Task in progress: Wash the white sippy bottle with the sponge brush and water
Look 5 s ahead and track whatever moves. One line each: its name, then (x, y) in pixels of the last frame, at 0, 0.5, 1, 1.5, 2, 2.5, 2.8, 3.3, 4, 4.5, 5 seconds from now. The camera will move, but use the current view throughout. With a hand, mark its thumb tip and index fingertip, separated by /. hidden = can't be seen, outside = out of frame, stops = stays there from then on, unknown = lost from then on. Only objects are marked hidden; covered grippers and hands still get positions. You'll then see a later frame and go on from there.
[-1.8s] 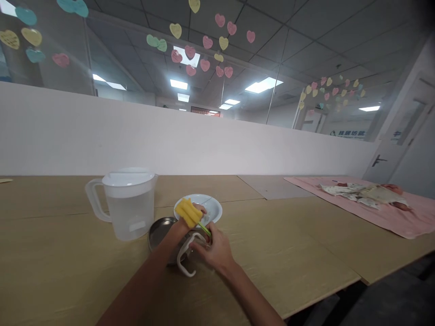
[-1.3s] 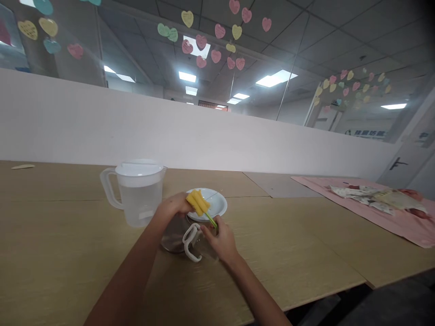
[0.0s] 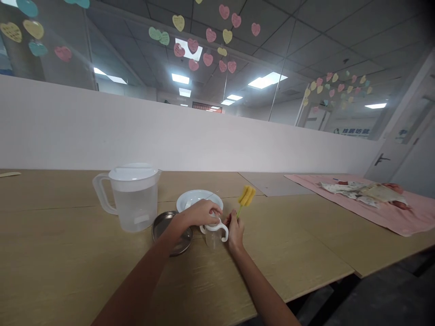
yellow sponge brush with green handle: (243, 203) (252, 205) (236, 193) (225, 190) (218, 200) (219, 199) (213, 207) (219, 201) (221, 196) (216, 193) (218, 197)
weighted straw with round top: hidden hidden (201, 201) (198, 192) (199, 189) (200, 191) (198, 189) (183, 196) (172, 234) stops
clear bottle cap: hidden hidden hidden hidden hidden hidden hidden hidden hidden (195, 184) (209, 193)
left hand: (217, 221)/(223, 216) (200, 210)/(209, 208) (203, 199)/(206, 200) (202, 186)/(205, 186) (200, 183)/(204, 182) (204, 185)/(208, 185) (206, 187)/(207, 185) (189, 193)/(190, 187) (194, 204)/(190, 206) (201, 198)/(201, 182) (215, 192)/(216, 191)
right hand: (234, 210)/(228, 220) (241, 211)/(236, 218) (237, 205)/(231, 210) (229, 202)/(226, 207) (226, 206)/(228, 215) (225, 208)/(227, 216) (224, 211)/(227, 218) (229, 209)/(231, 216) (233, 209)/(230, 208) (230, 207)/(224, 200) (225, 205)/(227, 212)

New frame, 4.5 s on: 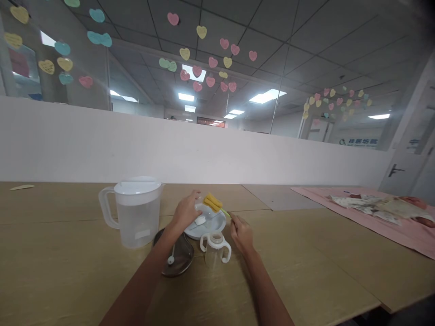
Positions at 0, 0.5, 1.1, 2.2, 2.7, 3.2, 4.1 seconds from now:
yellow sponge brush with green handle: (219, 207) (221, 212) (214, 220) (229, 208) (228, 208) (227, 208) (220, 212)
clear bottle cap: (198, 197) (211, 207) (206, 213) hidden (166, 238) stops
left hand: (204, 212)/(204, 196) (217, 206)/(218, 205) (209, 222)/(216, 208) unknown
right hand: (233, 222)/(228, 215) (228, 220)/(231, 227) (220, 224)/(225, 234) (232, 216)/(236, 227) (232, 216)/(235, 227) (231, 216)/(235, 226) (225, 220)/(229, 232)

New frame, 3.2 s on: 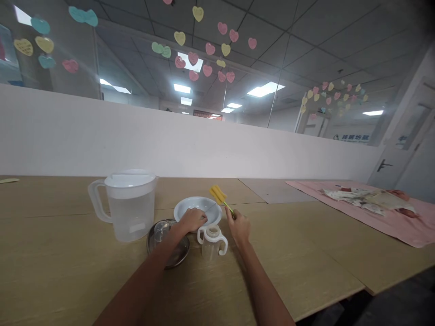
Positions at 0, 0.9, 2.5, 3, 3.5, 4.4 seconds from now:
clear silicone nipple: hidden (200, 200) hidden hidden (181, 247) (181, 247)
left hand: (207, 220)/(208, 223) (201, 207)/(202, 203) (175, 243)/(179, 248) (185, 242)/(183, 248) (189, 207)/(190, 210) (203, 221)/(202, 219)

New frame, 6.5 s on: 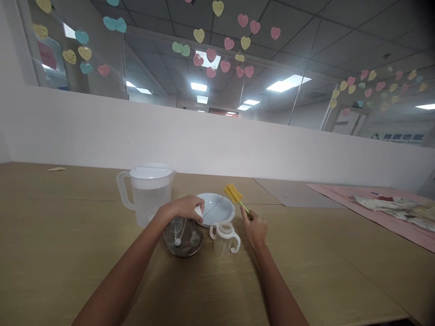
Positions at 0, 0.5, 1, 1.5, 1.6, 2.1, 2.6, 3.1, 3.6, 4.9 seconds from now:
clear sippy bottle with white handles: (224, 239) (224, 239) (224, 239) (224, 239) (224, 239) (226, 243) (225, 212) (198, 196) (206, 202) (221, 246)
yellow sponge brush with green handle: (239, 200) (237, 200) (237, 201) (237, 200) (238, 199) (244, 195) (253, 187) (225, 199) (221, 208) (237, 218)
white screw collar ring: (199, 211) (193, 227) (192, 238) (188, 239) stops
left hand: (203, 223)/(201, 216) (192, 234)/(200, 224) (199, 244)/(195, 232) (189, 240)/(193, 232) (193, 240)/(195, 229) (235, 251)/(237, 227) (227, 213)/(226, 198) (208, 196)/(209, 181) (211, 202)/(221, 200) (219, 213)/(219, 211)
right hand: (242, 209)/(246, 219) (241, 209)/(245, 220) (241, 209)/(244, 220) (241, 209)/(244, 220) (242, 209)/(244, 220) (250, 211)/(247, 211) (254, 208)/(253, 204) (238, 214)/(234, 212) (228, 216)/(226, 212) (242, 218)/(245, 223)

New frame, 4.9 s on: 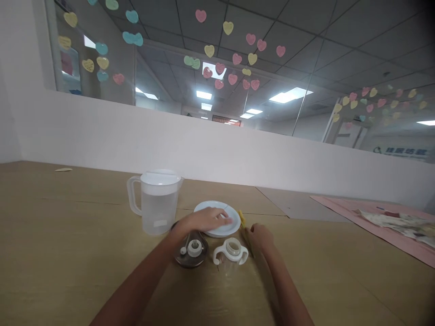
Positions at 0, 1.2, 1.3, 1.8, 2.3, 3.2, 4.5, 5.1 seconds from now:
weighted straw with round top: (186, 244) (183, 240) (183, 238) (203, 194) (220, 193) (227, 200) (234, 196) (221, 192)
thin wire straw brush: hidden (221, 210) (222, 208) (239, 179) (248, 173) (250, 188) (249, 186) (226, 211)
left hand: (229, 223)/(227, 220) (191, 228)/(194, 224) (193, 223)/(195, 222) (204, 194)/(205, 195) (224, 193)/(225, 195) (229, 201)/(230, 205) (234, 198)/(236, 206) (222, 193)/(223, 193)
right hand: (248, 228)/(251, 234) (227, 206)/(223, 206) (228, 202)/(224, 203) (231, 184)/(229, 183) (238, 180)/(234, 172) (259, 172)/(253, 187) (256, 176)/(257, 184) (232, 200)/(233, 201)

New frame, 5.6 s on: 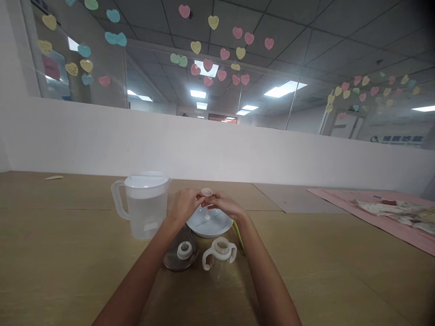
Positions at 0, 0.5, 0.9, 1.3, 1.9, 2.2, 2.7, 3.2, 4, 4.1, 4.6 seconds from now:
clear sippy bottle with white handles: (220, 258) (220, 258) (220, 258) (220, 258) (220, 258) (220, 258) (220, 258) (220, 258) (212, 254) stops
weighted straw with round top: (207, 202) (212, 219) (210, 206) (218, 224) (212, 234) (220, 243) (220, 243) (220, 243) hidden hidden hidden
white screw collar ring: (185, 250) (185, 250) (187, 238) (189, 226) (186, 209) (199, 204) (209, 192) (226, 209) (217, 238) (216, 236) (214, 241)
left hand: (205, 197)/(204, 200) (191, 237)/(190, 233) unknown
right hand: (205, 201)/(199, 200) (217, 222)/(215, 223) (211, 203)/(208, 207) (214, 221)/(213, 223) (214, 233)/(211, 230) (202, 220)/(201, 191) (199, 193)/(204, 173) (220, 210)/(223, 202) (211, 236)/(212, 232) (211, 236)/(212, 228) (220, 235)/(216, 218)

